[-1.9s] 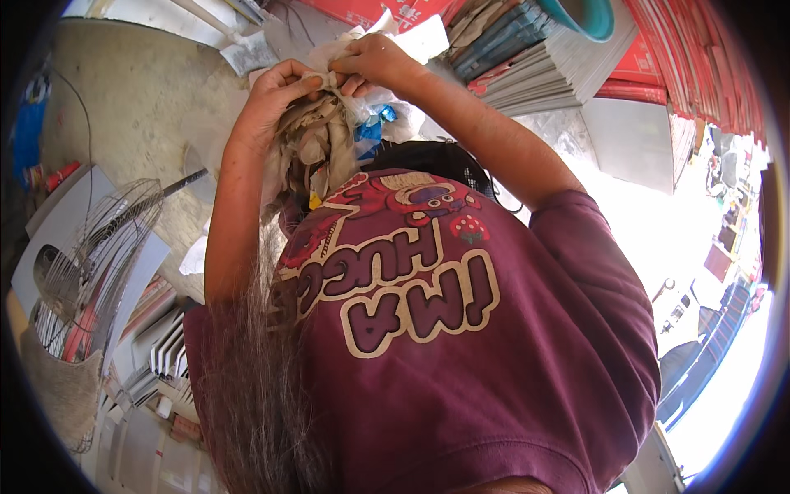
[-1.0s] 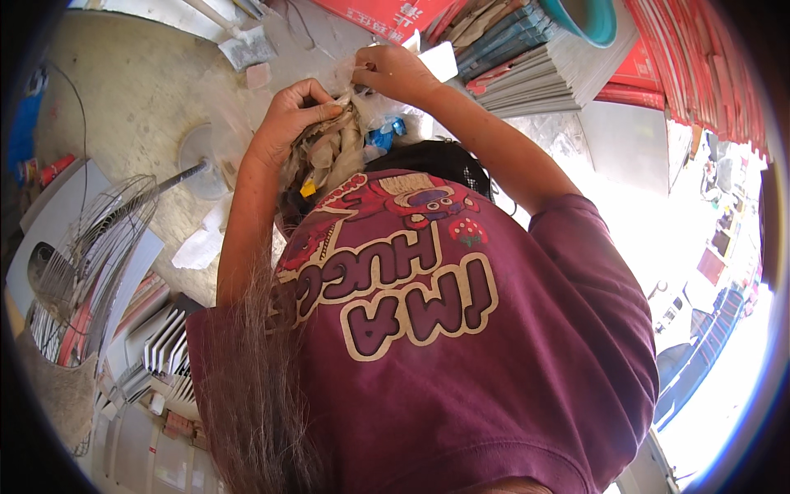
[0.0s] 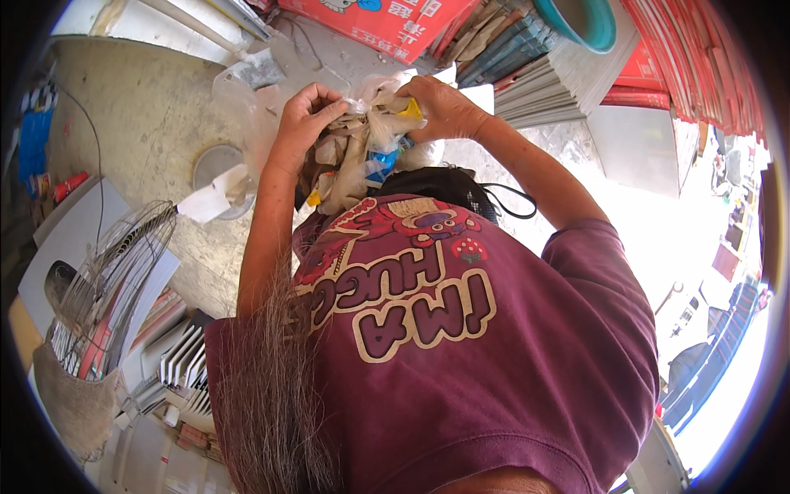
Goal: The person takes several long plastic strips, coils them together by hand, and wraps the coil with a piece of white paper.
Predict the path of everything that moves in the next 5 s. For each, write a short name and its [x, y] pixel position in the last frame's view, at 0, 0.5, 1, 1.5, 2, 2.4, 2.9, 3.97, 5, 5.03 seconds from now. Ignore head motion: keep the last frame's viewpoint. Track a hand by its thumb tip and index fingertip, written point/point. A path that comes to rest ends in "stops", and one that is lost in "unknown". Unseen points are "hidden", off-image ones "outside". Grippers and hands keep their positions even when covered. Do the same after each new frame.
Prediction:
plastic bag bundle of paper scraps: [364, 138] [422, 109] [452, 139] [448, 163] [457, 167] [461, 153] [466, 136] [429, 79] stops
left hand: [344, 107]/[339, 102] [315, 117]/[311, 106] [279, 165]/[279, 163] [270, 154]/[272, 152] [299, 139]/[298, 138] [312, 135]/[311, 134] [342, 142]/[341, 143] [355, 151]/[354, 151] [343, 101]/[342, 93] [341, 101]/[340, 93]
right hand: [415, 132]/[401, 95] [463, 126]/[474, 101] [482, 164]/[502, 154] [470, 192]/[489, 192] [475, 194]/[490, 195] [476, 178]/[490, 179] [479, 159]/[491, 163] [429, 132]/[436, 130] [362, 57]/[363, 50] [364, 56]/[364, 49]

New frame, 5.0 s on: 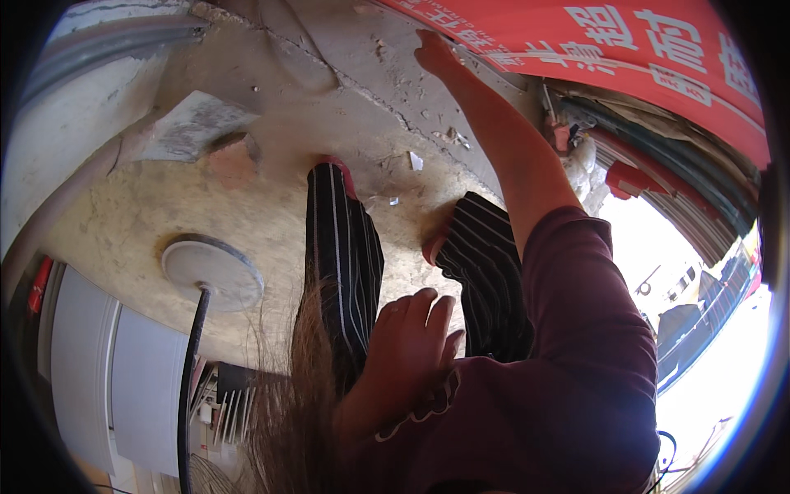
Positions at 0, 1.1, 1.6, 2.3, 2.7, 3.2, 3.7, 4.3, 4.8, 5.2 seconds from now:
plastic bag bundle of paper scraps: [575, 156] [575, 156] [575, 156] [575, 156] [599, 186] [563, 162] [523, 198] [437, 54] stops
long pinkish-brown plastic strips: [314, 56] [386, 102] [457, 244] [438, 244] [436, 244] [432, 223] [430, 266] [531, 484] hidden hidden
left hand: [457, 333]/[450, 300] [441, 280]/[404, 238] [432, 242]/[434, 238] [451, 244]/[449, 237] [449, 241]/[445, 238] [451, 231]/[444, 229] [423, 260]/[423, 254] [511, 418]/[516, 377] unknown
right hand: [420, 45]/[417, 28] [380, 116]/[383, 110] [464, 288]/[457, 271] [532, 206]/[540, 209] [565, 182]/[578, 179] [546, 171]/[551, 172] [536, 213]/[534, 209] [524, 361]/[511, 321] [614, 490]/[619, 466] unknown

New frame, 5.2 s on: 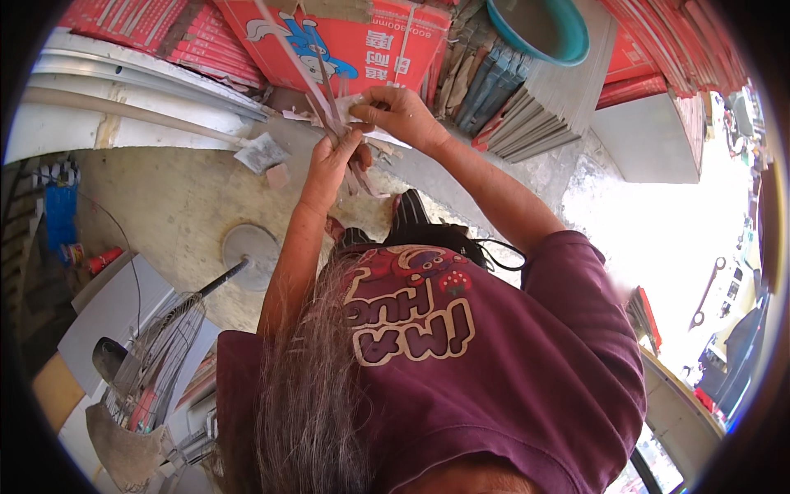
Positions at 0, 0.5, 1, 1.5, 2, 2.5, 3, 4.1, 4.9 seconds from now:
long pinkish-brown plastic strips: [333, 123] [264, 141] [263, 153] [317, 149] [282, 190] [293, 197] [278, 167] [352, 137] [326, 197]
left hand: [356, 131]/[368, 132] [263, 141]/[280, 128] [271, 165]/[293, 156] [261, 157]/[286, 152] [278, 155]/[309, 174] [221, 170]/[304, 202] [144, 203]/[165, 223] [104, 199]/[103, 196] [212, 107]/[231, 102]
right hand: [360, 113]/[359, 108] [423, 54]/[430, 48] [298, 59]/[289, 50] [303, 99]/[281, 96] [323, 142]/[278, 118] [337, 142]/[320, 121] [379, 104]/[375, 94] [595, 130]/[587, 127] [412, 158]/[412, 144]

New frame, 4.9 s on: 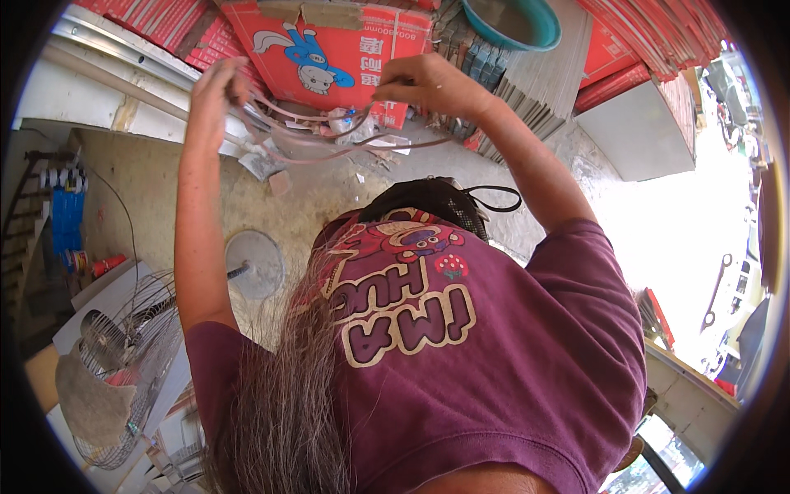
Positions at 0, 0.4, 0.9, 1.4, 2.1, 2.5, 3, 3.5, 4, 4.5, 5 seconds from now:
long pinkish-brown plastic strips: [315, 136] [359, 135] [359, 121] [305, 80] [325, 84] [315, 93] [307, 115] [354, 148] [353, 146] [325, 91] [338, 84]
left hand: [228, 64]/[243, 63] [330, 65]/[342, 75] [289, 43]/[313, 84] [144, 92]/[160, 116] [172, 128]/[186, 132] [190, 129]/[200, 127] [214, 91]/[222, 85] [337, 82]/[348, 101] [352, 115]/[361, 115] [252, 69]/[266, 96] [269, 83]/[308, 64]
right hand: [386, 94]/[387, 87] [336, 99]/[333, 91] [339, 83]/[324, 39] [411, 58]/[412, 62] [455, 22]/[453, 40] [411, 54]/[402, 64] [370, 116]/[373, 108] [352, 113]/[345, 99] [364, 119]/[325, 81] [351, 77]/[347, 86] [374, 49]/[372, 70]

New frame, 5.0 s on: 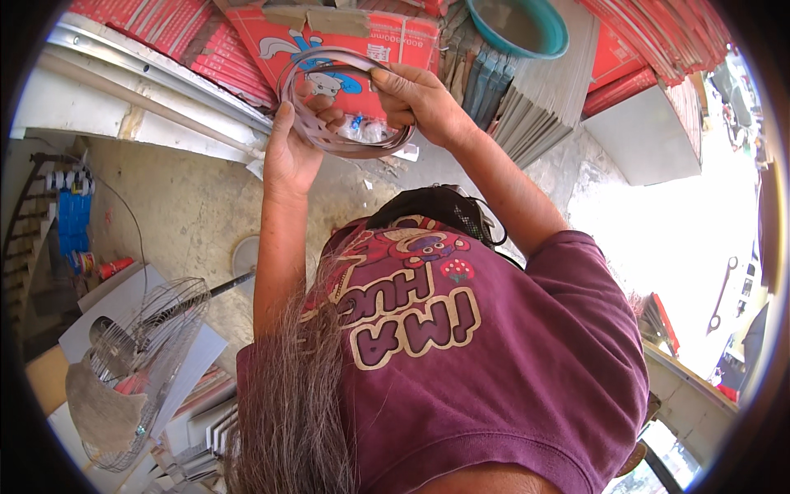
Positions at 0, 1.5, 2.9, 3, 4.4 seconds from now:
long pinkish-brown plastic strips: [346, 104] [280, 198] [274, 277] [274, 277] [277, 328]
left hand: [276, 103]/[315, 82] [284, 182]/[297, 185] [279, 262]/[289, 266] [279, 263]/[290, 267] [281, 336]/[303, 326]
right hand: [382, 68]/[380, 89] [361, 132]/[335, 137] outside outside [249, 321]/[253, 317]

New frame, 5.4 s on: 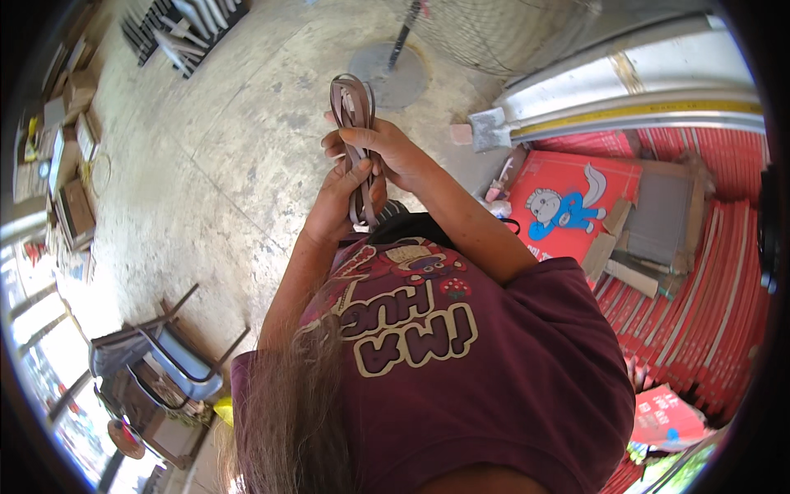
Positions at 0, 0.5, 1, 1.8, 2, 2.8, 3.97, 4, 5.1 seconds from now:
long pinkish-brown plastic strips: [355, 142] [273, 137] [183, 199] [117, 232] [102, 213] [72, 234] [52, 250] [52, 250] [50, 293]
left hand: [365, 159]/[376, 170] [296, 169]/[295, 162] [202, 212]/[203, 195] [126, 247]/[135, 245] [108, 225]/[115, 221] [76, 243]/[81, 230] [52, 253]/[54, 244] [52, 253]/[54, 244] [52, 295]/[53, 287]
right hand: [348, 128]/[330, 124] [252, 173]/[259, 171] [172, 210]/[181, 220] [116, 243]/[130, 251] [100, 224]/[112, 229] [68, 235]/[77, 243] [50, 254]/[58, 258] [51, 254]/[58, 258] [49, 297]/[55, 300]

